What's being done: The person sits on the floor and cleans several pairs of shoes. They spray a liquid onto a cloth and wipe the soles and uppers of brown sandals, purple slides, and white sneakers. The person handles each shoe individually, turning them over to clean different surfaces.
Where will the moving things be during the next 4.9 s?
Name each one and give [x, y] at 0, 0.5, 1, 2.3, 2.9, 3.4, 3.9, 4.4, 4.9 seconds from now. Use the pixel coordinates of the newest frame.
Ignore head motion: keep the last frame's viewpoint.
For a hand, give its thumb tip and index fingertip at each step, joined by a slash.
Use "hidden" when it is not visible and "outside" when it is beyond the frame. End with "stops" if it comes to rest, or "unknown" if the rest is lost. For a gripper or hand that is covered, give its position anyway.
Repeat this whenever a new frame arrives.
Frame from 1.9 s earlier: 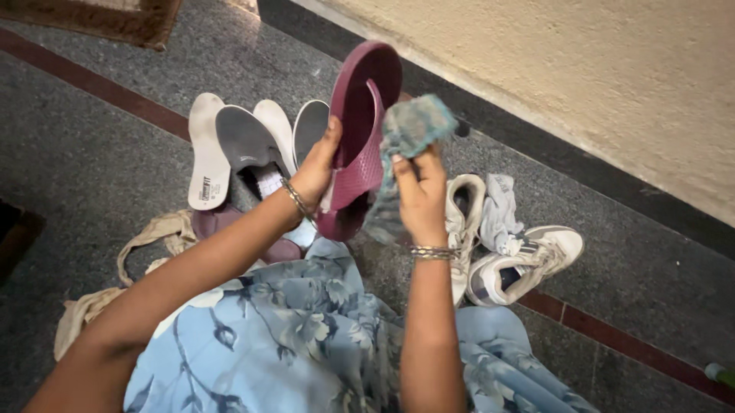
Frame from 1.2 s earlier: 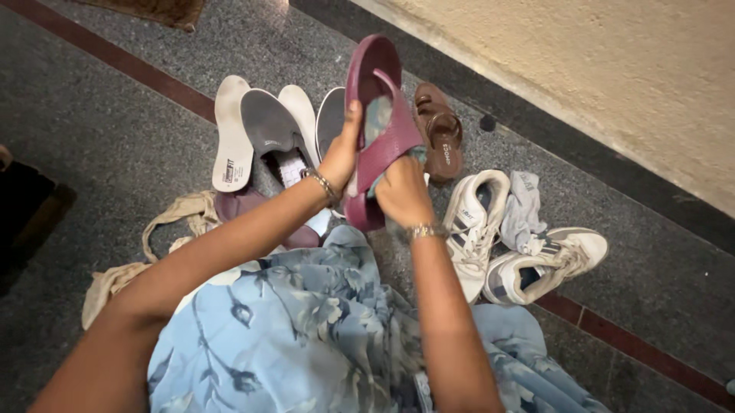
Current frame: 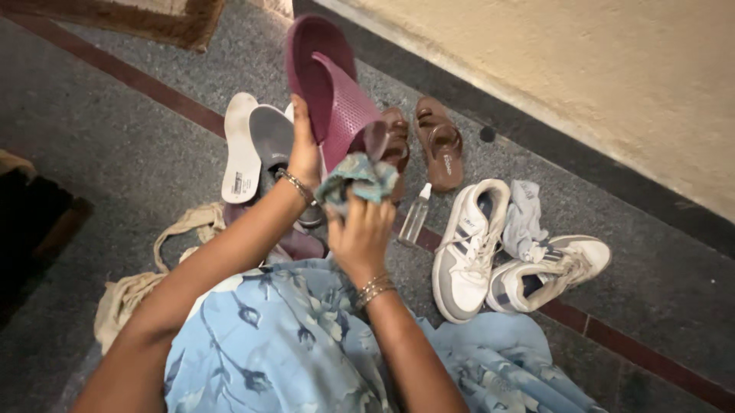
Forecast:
purple flip-flop: [333, 101] [363, 137] [354, 167] [357, 193] [366, 175] [366, 170] [355, 137] [351, 126] [386, 133]
blue-green cleaning cloth: [356, 184] [420, 176] [368, 138] [391, 127] [430, 226] [448, 135] [416, 190] [383, 187] [413, 135]
left hand: [289, 104]/[339, 98] [338, 116]/[363, 137] [347, 142]/[365, 143] [349, 155]/[368, 160] [343, 146]/[371, 160] [343, 139]/[377, 152] [325, 124]/[371, 129] [326, 118]/[353, 113] [382, 177]/[356, 127]
right hand: [329, 212]/[351, 192] [390, 180]/[407, 167] [366, 164]/[357, 158] [379, 171]/[380, 138] [391, 215]/[396, 207] [408, 189]/[400, 164] [380, 208]/[380, 202] [340, 219]/[352, 185] [385, 186]/[389, 156]

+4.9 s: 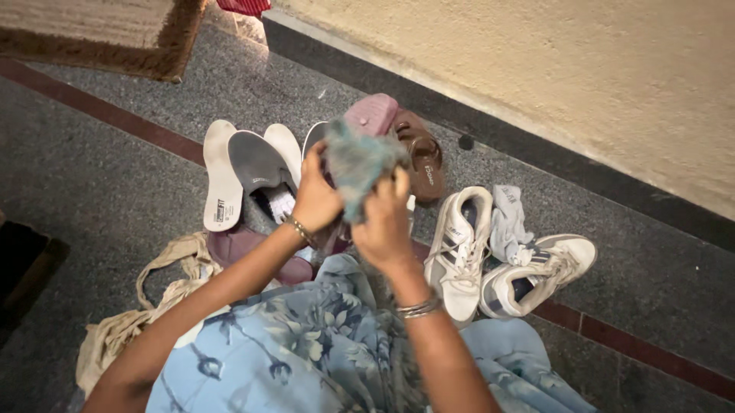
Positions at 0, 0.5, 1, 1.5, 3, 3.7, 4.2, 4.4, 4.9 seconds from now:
purple flip-flop: [363, 143] [333, 159] [330, 183] [354, 194] [338, 197] [347, 202] [349, 203] [349, 202] [339, 188]
blue-green cleaning cloth: [359, 164] [418, 207] [386, 281] stops
small clear spray bottle: [408, 215] [408, 215] [408, 215] [408, 215] [362, 222] [370, 124] [366, 122] [369, 125] [362, 131]
left hand: [362, 188]/[332, 139] [342, 166]/[320, 145] [351, 192]/[305, 167] [330, 171]/[335, 184] [317, 180]/[320, 191] [328, 186]/[331, 193] [331, 189]/[331, 197] [327, 185]/[331, 192] [311, 167]/[321, 172]
right hand: [364, 199]/[365, 168] [431, 193]/[426, 198] [394, 194]/[394, 184] [386, 222]/[381, 210] [435, 215]/[408, 216] [406, 153]/[414, 168] [396, 147]/[407, 170] [416, 146]/[417, 161] [408, 158]/[422, 178]

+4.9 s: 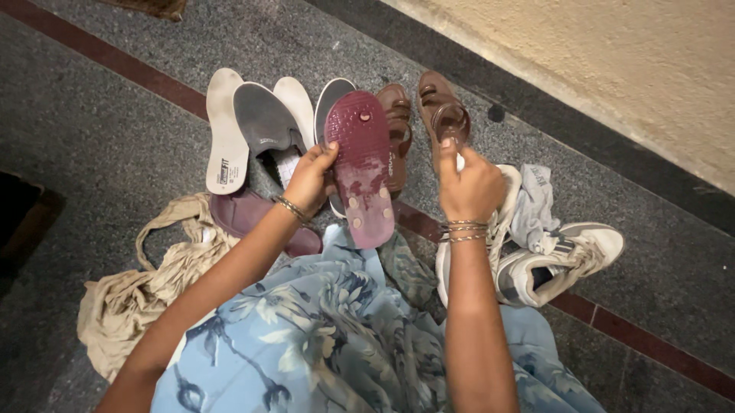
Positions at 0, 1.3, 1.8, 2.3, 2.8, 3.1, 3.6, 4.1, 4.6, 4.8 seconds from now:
purple flip-flop: [362, 168] [336, 139] [335, 130] [320, 124] [335, 170] [331, 187] [343, 168] [347, 169] [347, 157] [342, 158]
small clear spray bottle: [452, 140] [433, 186] [417, 199] [433, 209] [435, 195] [427, 140] [401, 218] [448, 222] [454, 224] [444, 224]
left hand: [333, 142]/[342, 147] [299, 119]/[307, 131] [295, 113]/[301, 127] [275, 110]/[297, 115] [304, 132]/[333, 138] [322, 142]/[344, 159] [304, 132]/[329, 140] [297, 124]/[339, 136] [308, 125]/[331, 129] [316, 128]/[336, 127]
right hand: [446, 143]/[457, 165] [419, 167]/[435, 186] [405, 183]/[422, 196] [423, 196]/[441, 209] [440, 172]/[433, 196] [429, 123]/[440, 146] [394, 198]/[420, 206] [463, 193]/[463, 198] [470, 239]/[491, 246] [400, 278]/[427, 264]

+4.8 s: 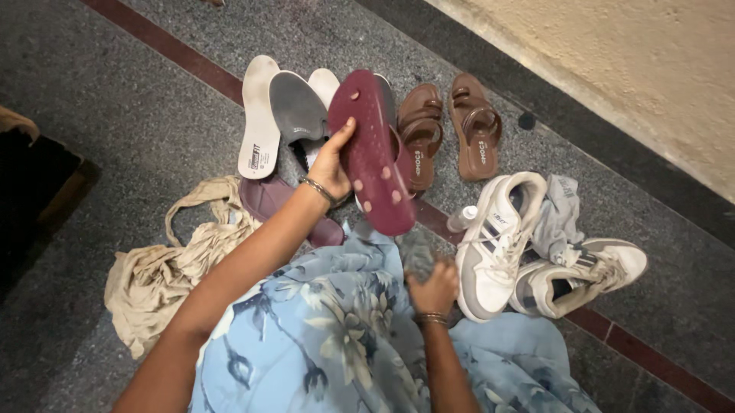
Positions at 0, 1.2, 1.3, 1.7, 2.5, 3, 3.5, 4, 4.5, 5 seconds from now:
purple flip-flop: [371, 151] [382, 179] [378, 181] [383, 159] [382, 180] [389, 229] [411, 218] [412, 192] [381, 147] [425, 200]
blue-green cleaning cloth: [418, 257] [422, 213] [418, 218] [424, 203] [434, 156] [426, 160] [507, 156] [476, 165] [472, 187] [444, 313]
left hand: [349, 120]/[368, 121] [349, 127]/[379, 136] [349, 126]/[380, 138] [367, 160]/[387, 162] [353, 155]/[386, 169] [376, 181]/[392, 189] [399, 228]/[395, 196] [386, 229]/[394, 161] [358, 167]/[341, 128] [409, 189]/[407, 180]
right hand: [413, 277]/[442, 265] [417, 205]/[413, 194] [409, 205]/[399, 200] [385, 198]/[404, 189] [410, 199]/[413, 176] [461, 187]/[430, 169] [519, 170]/[497, 155] [504, 181]/[492, 166] [475, 192]/[472, 182] [423, 238]/[429, 241]

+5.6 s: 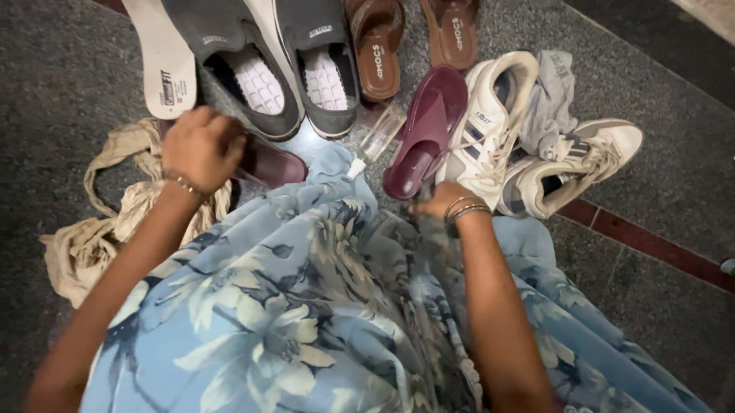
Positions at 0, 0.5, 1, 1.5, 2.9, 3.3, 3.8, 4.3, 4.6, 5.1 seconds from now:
purple flip-flop: [250, 155] [244, 156] [219, 159] [229, 36] outside outside [309, 62] [324, 92] [331, 100] [328, 88]
small clear spray bottle: [377, 138] [374, 152] [389, 143] [427, 157] [374, 179] [397, 184] [421, 170] [437, 114] [425, 104] [403, 125]
left hand: [238, 143]/[231, 131] [243, 173]/[247, 185] [208, 158]/[218, 156] [211, 43]/[226, 51] outside outside [272, 8]/[320, 34] [280, 28]/[330, 46] [283, 29]/[330, 43] [272, 22]/[317, 34]
right hand: [413, 208]/[438, 201] [366, 161]/[357, 149] [385, 123]/[385, 110] [513, 86]/[435, 124] [345, 172]/[374, 183] [393, 147]/[382, 174] [422, 122]/[401, 154] [436, 43]/[420, 92] [418, 32]/[403, 87] [383, 82]/[391, 129]

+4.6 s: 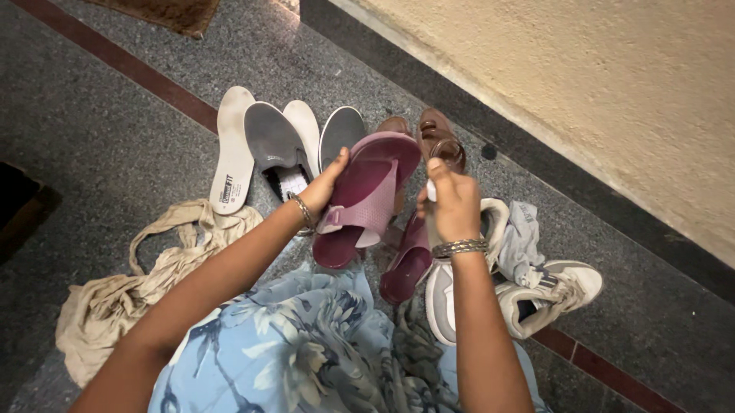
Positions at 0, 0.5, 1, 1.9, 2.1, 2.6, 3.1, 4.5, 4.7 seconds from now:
purple flip-flop: [364, 198] [361, 191] [358, 186] [350, 174] [349, 172] [349, 188] [357, 188] [372, 211] [365, 197]
blue-green cleaning cloth: [413, 327] [413, 327] [413, 327] [413, 327] [413, 327] [413, 327] [426, 311] [387, 238] [428, 246]
small clear spray bottle: [435, 209] [411, 221] [414, 241] [398, 248] [389, 255] [406, 259] [400, 260] stops
left hand: [342, 149]/[369, 162] [334, 144]/[360, 155] [325, 136]/[355, 149] [320, 135]/[348, 147] [316, 133]/[349, 142] [336, 158]/[359, 166] [342, 164]/[361, 172] [367, 180]/[380, 192] [363, 185]/[368, 188]
right hand: [435, 162]/[421, 195] [410, 188]/[410, 221] [419, 198]/[409, 228] [409, 203]/[396, 231] [403, 213]/[388, 240] [431, 241]/[424, 247] [438, 305]/[433, 306] [408, 250]/[399, 221] [449, 250]/[439, 221]

